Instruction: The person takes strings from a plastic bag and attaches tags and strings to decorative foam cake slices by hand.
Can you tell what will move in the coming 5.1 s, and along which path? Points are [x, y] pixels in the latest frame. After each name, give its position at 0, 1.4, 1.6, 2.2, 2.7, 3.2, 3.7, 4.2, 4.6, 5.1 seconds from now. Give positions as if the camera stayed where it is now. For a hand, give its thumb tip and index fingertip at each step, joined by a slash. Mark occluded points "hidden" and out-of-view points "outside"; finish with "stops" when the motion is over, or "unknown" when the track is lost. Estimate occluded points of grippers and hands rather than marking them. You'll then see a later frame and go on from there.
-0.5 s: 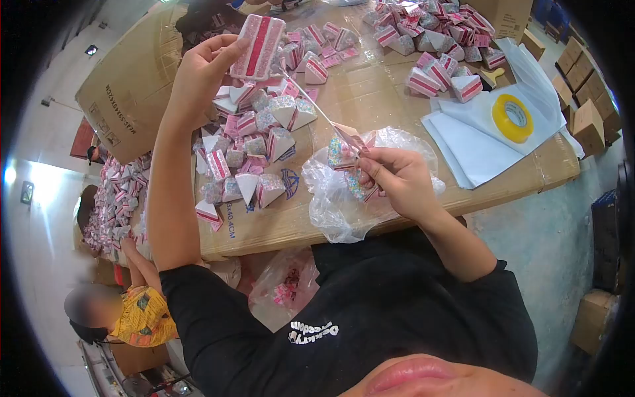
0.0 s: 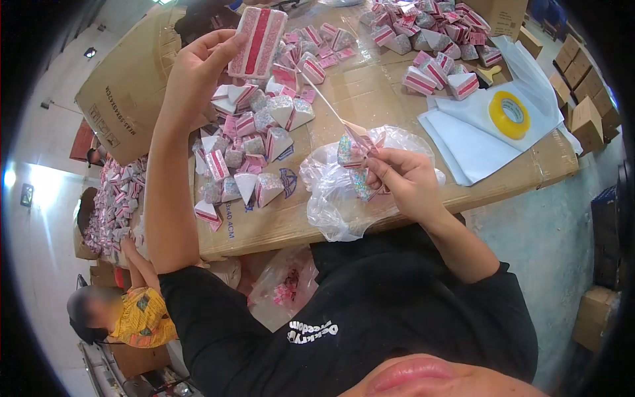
white threading stick with strung tags and cake slices: [352, 134] [362, 121] [363, 118] [352, 118] [348, 127] [351, 126] [362, 120] [367, 114] [377, 111] [359, 127]
pink striped foam cake slice: [258, 43] [354, 178] [338, 167] [337, 167] [336, 172] [337, 172] [347, 169] [350, 165] [352, 160] [341, 171]
pink striped foam cake slice: hidden hidden hidden [235, 69] [249, 37] [251, 27] [245, 24] [245, 23] [251, 31] [250, 24]
left hand: [238, 36]/[247, 38] [252, 130]/[244, 122] [263, 127]/[251, 105] [219, 77]/[224, 77] [217, 51]/[243, 43] [222, 41]/[245, 34] [224, 37]/[242, 32] [218, 42]/[239, 27] [220, 51]/[242, 32] [222, 44]/[240, 27]
right hand: [372, 164]/[361, 160] [381, 155]/[374, 150] [381, 151]/[374, 148] [376, 150]/[368, 146] [373, 160]/[365, 160] [375, 159]/[365, 156] [384, 157]/[374, 153] [385, 151]/[376, 146] [392, 149]/[383, 145] [382, 165]/[373, 162]

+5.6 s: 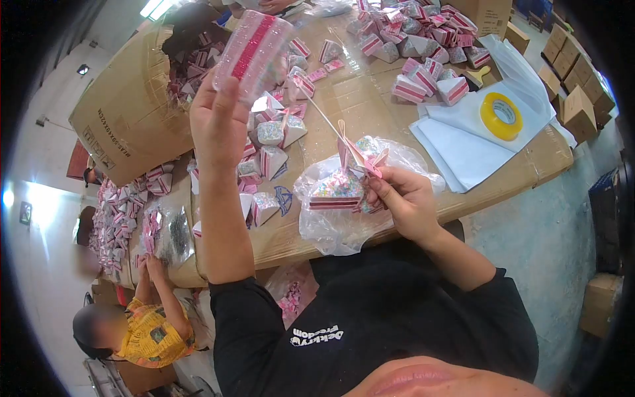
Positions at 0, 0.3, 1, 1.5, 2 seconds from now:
white threading stick with strung tags and cake slices: [350, 147] [358, 141] [364, 130] [347, 149] [336, 156]
pink striped foam cake slice: [335, 193] [337, 187] [334, 178] [337, 194] [335, 198]
pink striped foam cake slice: [254, 55] [277, 130] [340, 131] [330, 151] [324, 158]
sprinkle-topped foam cake slice: hidden hidden hidden [243, 134] [241, 115]
left hand: [225, 78]/[238, 57] [262, 159]/[259, 99] [273, 160]/[258, 147] [233, 153]/[238, 117] [222, 132]/[238, 87]
right hand: [373, 182]/[365, 182] [377, 176]/[366, 174] [379, 160]/[371, 154] [370, 177]/[361, 173] [362, 182]/[353, 180]

